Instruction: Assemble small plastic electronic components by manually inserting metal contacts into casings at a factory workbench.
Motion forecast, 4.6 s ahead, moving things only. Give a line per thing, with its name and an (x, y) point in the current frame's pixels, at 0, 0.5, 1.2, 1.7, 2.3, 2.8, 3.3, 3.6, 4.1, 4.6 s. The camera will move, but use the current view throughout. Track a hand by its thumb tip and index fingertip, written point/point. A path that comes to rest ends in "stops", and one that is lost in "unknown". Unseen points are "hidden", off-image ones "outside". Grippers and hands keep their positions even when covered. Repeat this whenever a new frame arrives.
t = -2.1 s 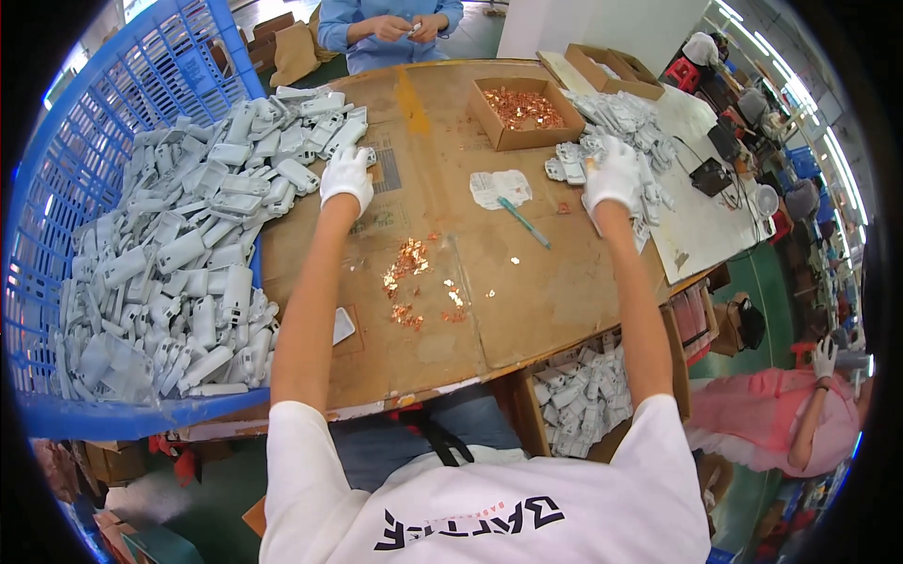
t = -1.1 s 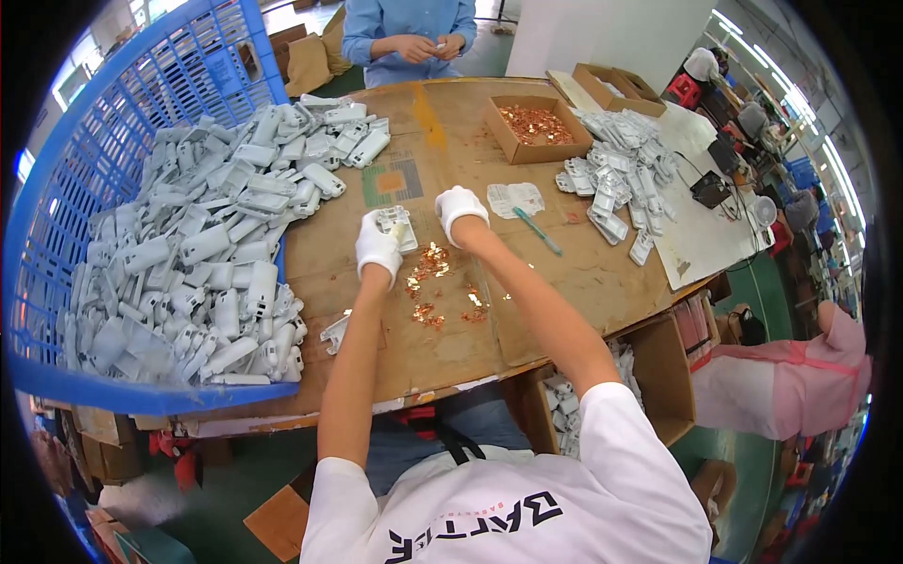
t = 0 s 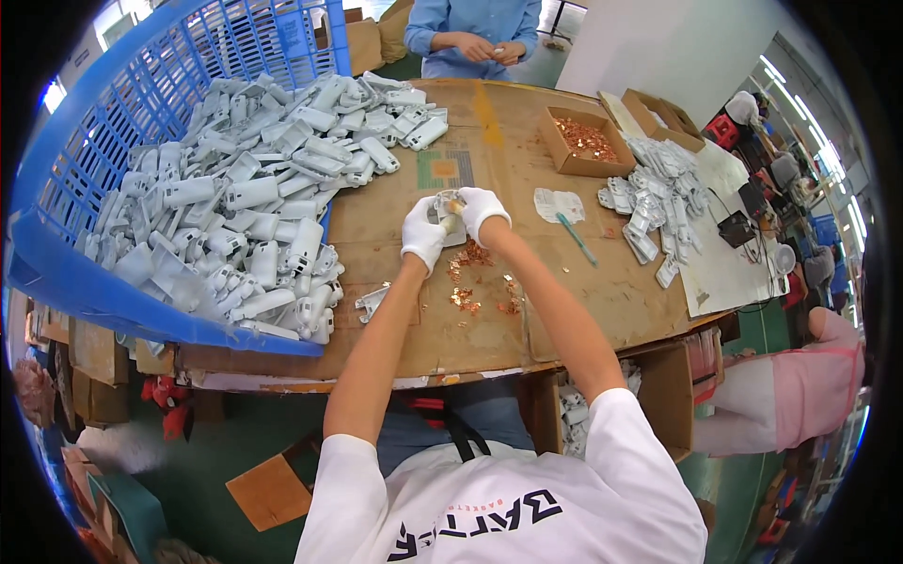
white plastic casing: (450, 217) (456, 215) (470, 211) (619, 242) stops
white plastic casing: hidden hidden hidden hidden (427, 162) (416, 239) (411, 237) (403, 230) (422, 276) (445, 325)
left hand: (449, 216)/(444, 200) (444, 202)/(440, 195) (451, 197)/(452, 180) (389, 180)/(389, 166) (421, 166)/(422, 164) (426, 249)/(413, 202) (413, 263)/(399, 212) (417, 250)/(394, 218) (432, 282)/(418, 249) (448, 328)/(444, 298)
right hand: (455, 202)/(460, 195) (458, 203)/(463, 200) (467, 199)/(467, 194) (542, 217)/(524, 206) (512, 238)/(503, 239) (520, 227)/(510, 224) (520, 234)/(508, 231) (534, 224)/(524, 212) (525, 242)/(521, 232) (486, 234)/(485, 232)

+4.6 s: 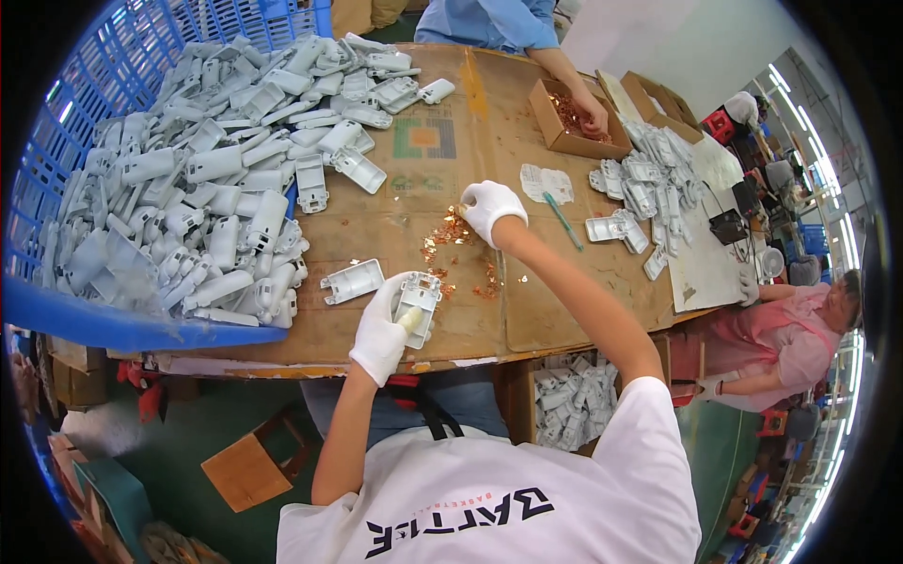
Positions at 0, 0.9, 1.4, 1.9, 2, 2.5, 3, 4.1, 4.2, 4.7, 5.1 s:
white plastic casing: (416, 307) (415, 296) (424, 289) (443, 374) (447, 396) (457, 431) (466, 433) (465, 435) (465, 433) (485, 367) (497, 351)
left hand: (419, 311)/(415, 278) (420, 303)/(407, 271) (430, 292)/(416, 269) (448, 378)/(437, 354) (447, 394)/(442, 367) (452, 428)/(454, 417) (455, 428)/(458, 422) (461, 445)/(470, 419) (460, 444)/(470, 419) (483, 390)/(484, 350) (497, 367)/(497, 327)
right hand: (465, 209)/(464, 206) (469, 199)/(466, 189) (430, 280)/(432, 271) (451, 362)/(450, 345) (452, 382)/(449, 365) (465, 427)/(463, 417) (465, 446)/(459, 417) (480, 449)/(459, 430) (478, 447)/(458, 429) (501, 386)/(492, 365) (506, 365)/(499, 343)

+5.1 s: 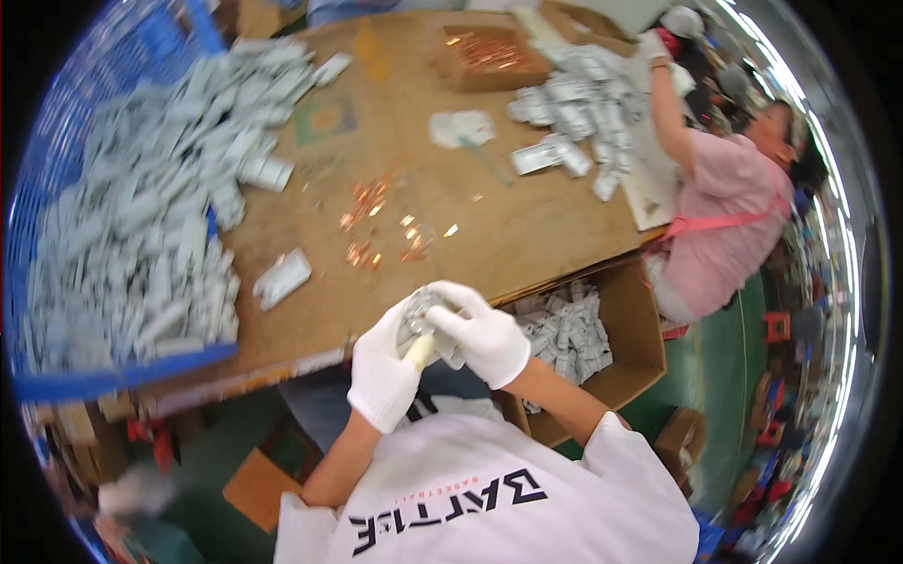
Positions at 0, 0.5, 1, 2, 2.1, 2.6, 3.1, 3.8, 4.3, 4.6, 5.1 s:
white plastic casing: (429, 321) (564, 113) hidden hidden hidden hidden hidden hidden hidden hidden hidden
white plastic casing: (282, 279) (288, 278) (294, 276) (296, 294) (297, 291) (311, 274) (300, 271) (273, 288) stops
white plastic casing: (267, 172) (267, 172) (267, 172) (267, 172) (267, 172) (267, 172) (267, 172) (288, 174) (408, 249) (415, 271) (415, 273)
left hand: (431, 338)/(423, 296) (319, 299)/(293, 260) (304, 297)/(312, 279) (292, 290)/(264, 269) (295, 291)/(261, 263) (316, 270)/(303, 242) (306, 263)/(285, 235) (294, 179)/(277, 167) (410, 256)/(394, 230) (413, 276)/(402, 250) (403, 259)/(400, 246)
right hand: (445, 333)/(428, 312) (571, 112)/(571, 105) (435, 177)/(426, 168) (429, 183)/(427, 176) (428, 182)/(428, 175) (426, 169)/(421, 166) (385, 228)/(382, 218) (415, 275)/(412, 263) (422, 249)/(419, 237) (417, 255)/(424, 237) (420, 258)/(417, 243)

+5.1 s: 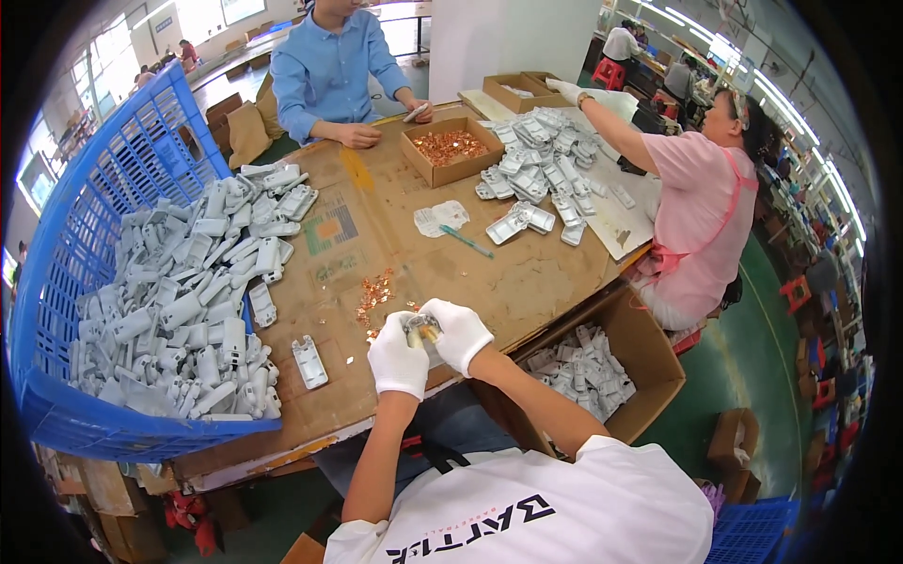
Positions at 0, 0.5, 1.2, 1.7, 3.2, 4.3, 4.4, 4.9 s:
white plastic casing: (423, 338) (419, 319) (415, 328) (415, 308) hidden hidden hidden hidden
white plastic casing: (262, 305) (262, 305) (262, 305) (262, 305) (303, 295) (393, 356) (402, 374) (451, 468)
left hand: (412, 329)/(408, 318) (406, 309)/(406, 302) (407, 320)/(403, 310) (405, 303)/(401, 294) (287, 294)/(286, 264) (399, 359)/(383, 343) (403, 384)/(387, 366) (441, 470)/(437, 459)
right hand: (426, 327)/(422, 314) (424, 328)/(417, 296) (428, 351)/(423, 315) (424, 333)/(420, 300) (399, 274)/(403, 267) (401, 350)/(409, 338) (402, 367)/(408, 352) (457, 465)/(451, 458)

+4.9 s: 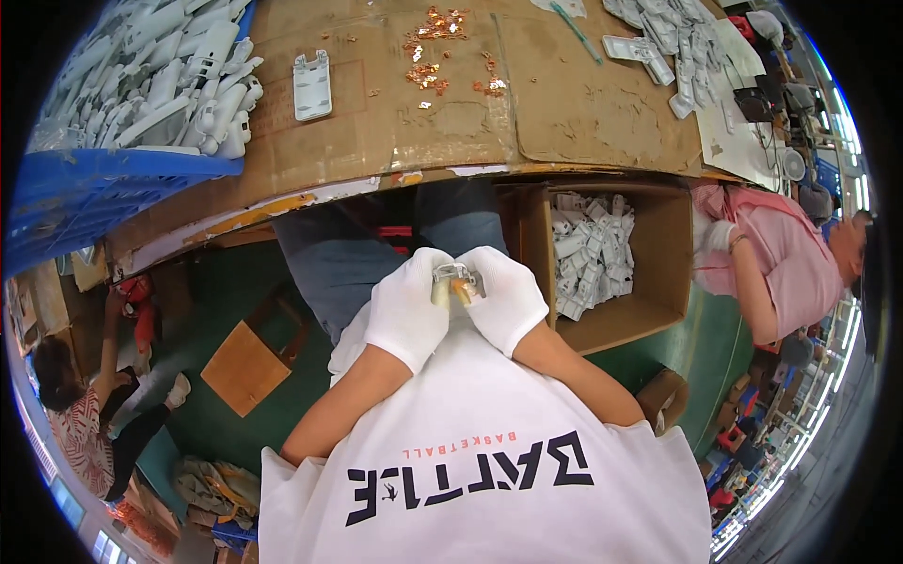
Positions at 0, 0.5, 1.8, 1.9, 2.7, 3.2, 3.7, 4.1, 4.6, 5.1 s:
white plastic casing: (456, 283) (452, 258) hidden hidden hidden hidden hidden hidden hidden hidden
white plastic casing: hidden hidden (337, 22) (371, 118) (409, 192) (417, 193) (434, 212) (451, 260) (456, 281) (691, 97)
left hand: (442, 281)/(444, 264) (441, 255)/(440, 232) (331, 110)/(368, 93) (363, 102)/(381, 86) (404, 204)/(389, 147) (422, 202)/(398, 146) (433, 226)/(415, 182) (441, 262)/(439, 239) (448, 269)/(454, 264) (456, 213)/(461, 167)
right hand: (464, 282)/(460, 270) (465, 256)/(460, 245) (352, 24)/(332, 16) (416, 131)/(389, 122) (473, 49)/(468, 47) (428, 173)/(412, 160) (440, 197)/(446, 179) (459, 259)/(454, 250) (463, 277)/(463, 272) (688, 74)/(687, 78)

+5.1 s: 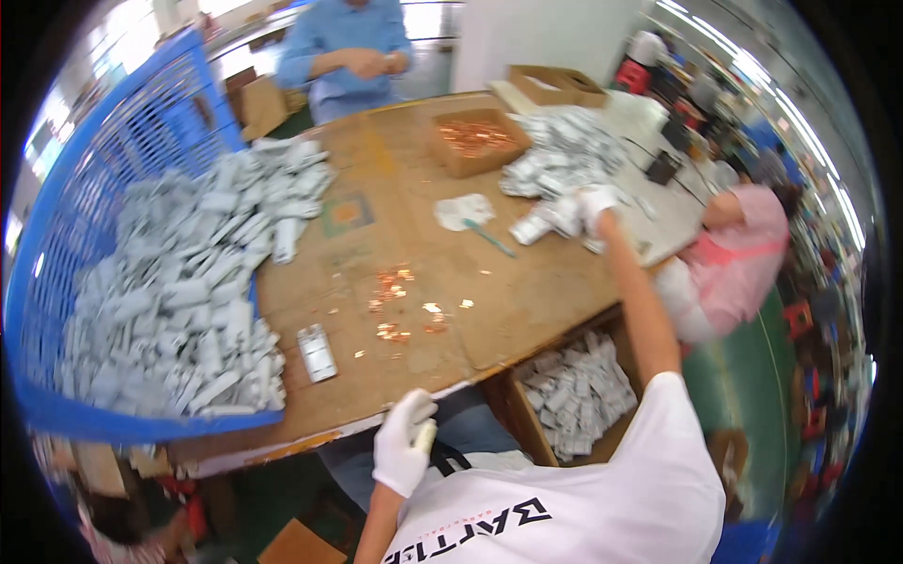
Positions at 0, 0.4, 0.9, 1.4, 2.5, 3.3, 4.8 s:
white plastic casing: hidden hidden (326, 322) (383, 388) (388, 400) (389, 411) (443, 467)
left hand: (432, 427)/(424, 396) (426, 428)/(426, 410) (322, 402)/(335, 373) (371, 377)/(384, 357) (391, 403)/(368, 373) (394, 415)/(367, 380) (439, 473)/(424, 450)
right hand: (574, 198)/(576, 199) (319, 220)/(304, 204) (357, 315)/(346, 314) (388, 392)/(378, 386) (401, 299)/(390, 295) (404, 312)/(396, 305) (444, 460)/(436, 450)

